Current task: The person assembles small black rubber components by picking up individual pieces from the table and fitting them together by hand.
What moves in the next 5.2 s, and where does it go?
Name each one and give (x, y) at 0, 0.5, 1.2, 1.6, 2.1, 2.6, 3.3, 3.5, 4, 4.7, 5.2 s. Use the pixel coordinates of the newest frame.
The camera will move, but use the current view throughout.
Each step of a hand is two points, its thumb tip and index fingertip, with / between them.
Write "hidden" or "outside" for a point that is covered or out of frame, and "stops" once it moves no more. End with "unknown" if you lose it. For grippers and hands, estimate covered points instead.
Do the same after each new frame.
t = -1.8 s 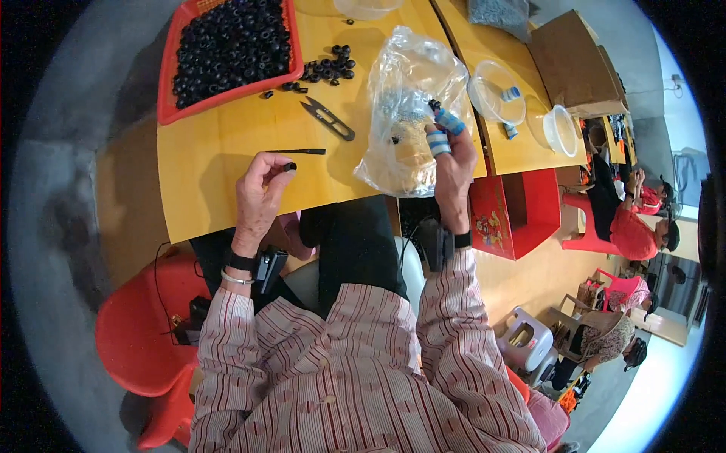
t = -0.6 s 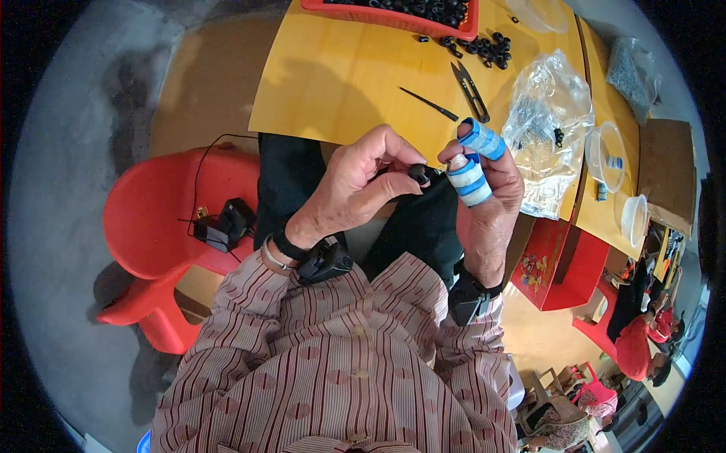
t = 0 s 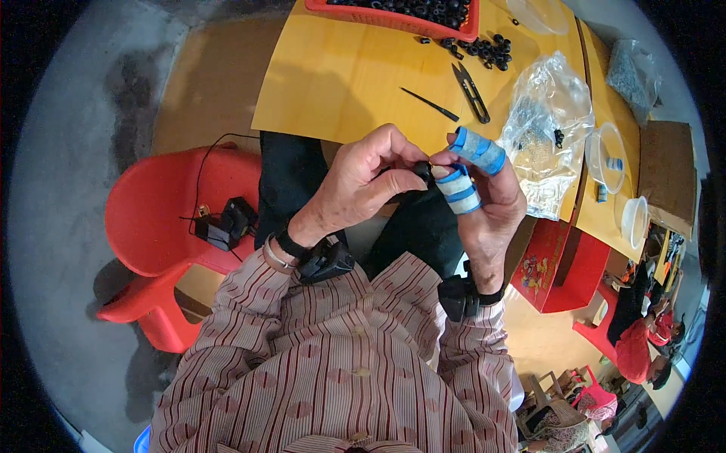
small black cylindrical component: (422, 171) (419, 164) (398, 147) (401, 111) (401, 118) (404, 123) (405, 149) (407, 155) (416, 177) (420, 181) (422, 185)
small black mating piece: hidden hidden hidden hidden hidden (522, 147) (418, 166) (422, 171) (437, 182) stops
left hand: (421, 181)/(417, 162) (416, 175)/(417, 159) (396, 156)/(400, 143) (401, 120)/(402, 109) (401, 126)/(401, 116) (404, 131)/(403, 119) (406, 158)/(401, 144) (410, 168)/(404, 151) (416, 188)/(411, 170) (413, 190)/(412, 174) (417, 193)/(416, 176)
right hand: (440, 173)/(454, 138) (452, 189)/(451, 162) (460, 172)/(457, 142) (536, 173)/(539, 146) (525, 162)/(527, 143) (526, 160)/(542, 135) (427, 175)/(433, 135) (421, 182)/(444, 142) (447, 192)/(467, 153) (447, 198)/(457, 163) (446, 198)/(455, 161)

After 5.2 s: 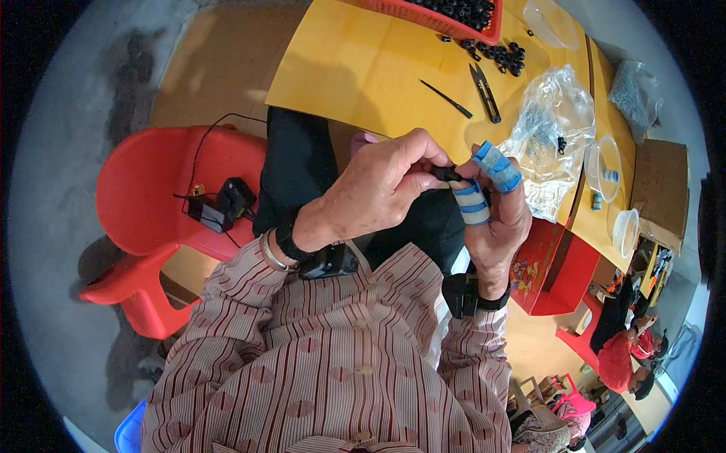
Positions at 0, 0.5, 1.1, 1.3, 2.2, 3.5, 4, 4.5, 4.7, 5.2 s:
small black cylindrical component: (440, 172) (434, 174) (424, 180) (421, 180) (420, 189) (421, 215) (421, 214) (415, 212) (410, 212) (415, 219)
small black mating piece: (453, 174) (446, 177) (435, 182) (432, 182) (429, 192) hidden hidden hidden hidden hidden
left hand: (433, 180)/(435, 163) (425, 182)/(440, 166) (415, 182)/(429, 174) (415, 182)/(427, 175) (410, 193)/(425, 185) (405, 206)/(419, 202) (405, 207)/(419, 201) (401, 210)/(415, 203) stops
right hand: (461, 187)/(476, 151) (446, 188)/(463, 146) (434, 190)/(455, 142) (430, 191)/(449, 144) (425, 200)/(439, 150) (407, 243)/(426, 185) (406, 234)/(435, 182) (414, 236)/(430, 208) (418, 241)/(428, 213) (413, 237)/(433, 203)

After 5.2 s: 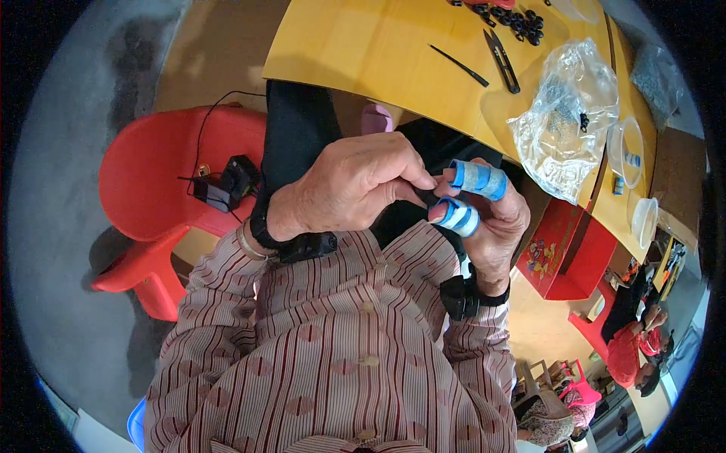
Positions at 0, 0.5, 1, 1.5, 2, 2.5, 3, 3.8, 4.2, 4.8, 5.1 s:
small black cylindrical component: (425, 196) (426, 203) (425, 205) (423, 208) (421, 210) (420, 196) (419, 182) hidden hidden hidden hidden
left hand: (408, 190)/(420, 182) (413, 199)/(417, 189) (408, 210)/(421, 205) (417, 218)/(417, 203) (414, 215)/(414, 199) (413, 198)/(414, 184) (405, 166)/(408, 159) (420, 171)/(425, 154) (419, 170)/(421, 154) (414, 178)/(419, 158) (406, 182)/(416, 165)
right hand: (424, 216)/(445, 179) (420, 221)/(440, 181) (418, 225)/(439, 174) (418, 232)/(431, 169) (414, 224)/(425, 171) (414, 197)/(418, 166) (410, 194)/(435, 154) (407, 202)/(431, 149) (405, 203)/(426, 149) (403, 205)/(420, 155) (387, 205)/(411, 168)

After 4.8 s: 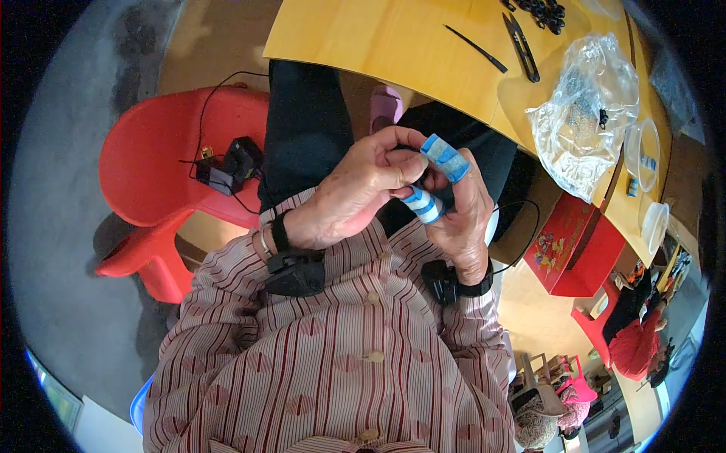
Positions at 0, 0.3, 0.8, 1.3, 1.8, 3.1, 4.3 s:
left hand: (424, 165)/(430, 143) (415, 169)/(426, 151) (410, 205)/(422, 148) (418, 228)/(425, 171) (411, 212)/(426, 158) (360, 139)/(370, 125) (460, 24)/(455, 18)
right hand: (411, 193)/(432, 141) (394, 192)/(421, 154) (395, 189)/(421, 157) (392, 211)/(413, 173) (407, 198)/(429, 156) (554, 235)/(562, 219) (523, 210)/(531, 191)

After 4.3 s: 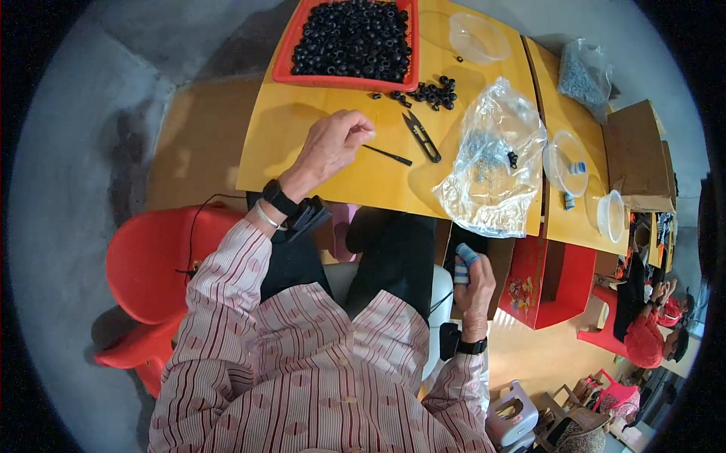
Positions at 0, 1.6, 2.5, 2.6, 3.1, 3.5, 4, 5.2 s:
small black cylindrical component: hidden (405, 160) (372, 161) (371, 161) (361, 179) (363, 211) (370, 226) (366, 201)
small metal spring: hidden hidden hidden hidden hidden (385, 213) (377, 229) hidden
left hand: (366, 136)/(362, 132) (400, 159)/(402, 151) (372, 167)/(376, 157) (370, 166)/(375, 157) (360, 187)/(364, 171) (363, 220)/(362, 202) (369, 235)/(370, 216) (367, 211)/(365, 199)
right hand: (466, 267)/(465, 249) (503, 228)/(512, 202) (493, 200)/(504, 186) (497, 200)/(511, 184) (464, 202)/(481, 174) (399, 225)/(417, 180) (396, 241)/(397, 188) (401, 212)/(390, 179)

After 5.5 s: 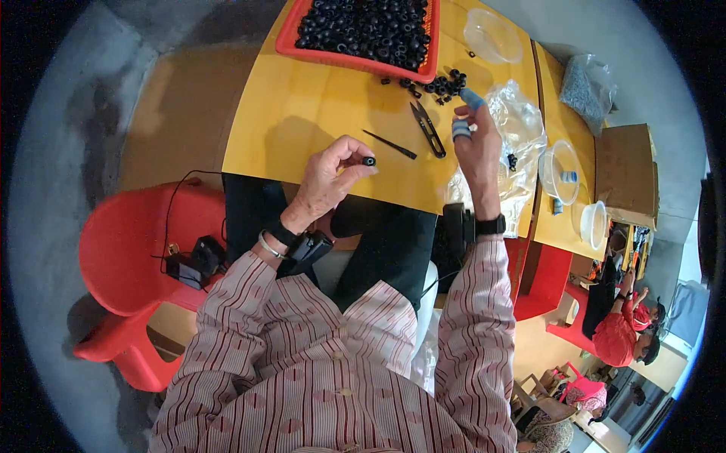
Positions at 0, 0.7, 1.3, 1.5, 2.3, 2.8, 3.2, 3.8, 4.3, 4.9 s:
small black cylindrical component: (369, 161) (369, 164) (378, 228) (382, 235) (384, 222) (379, 216) (376, 203) (355, 203) (355, 186) (377, 221)
small black mating piece: hidden hidden (400, 228) (400, 234) (398, 220) (391, 217) (388, 204) hidden hidden hidden
left hand: (369, 171)/(368, 158) (372, 174)/(367, 163) (380, 245)/(373, 223) (385, 255)/(375, 231) (387, 243)/(381, 218) (380, 231)/(379, 211) (375, 221)/(375, 202) (355, 211)/(358, 196) (352, 197)/(352, 183) (365, 230)/(383, 211)
right hand: (465, 124)/(468, 96) (447, 114)/(449, 97) (415, 226)/(423, 185) (414, 233)/(422, 186) (405, 224)/(413, 179) (396, 221)/(402, 186) (392, 212)/(398, 163) (375, 210)/(375, 168) (394, 119)/(401, 83) (398, 231)/(371, 183)

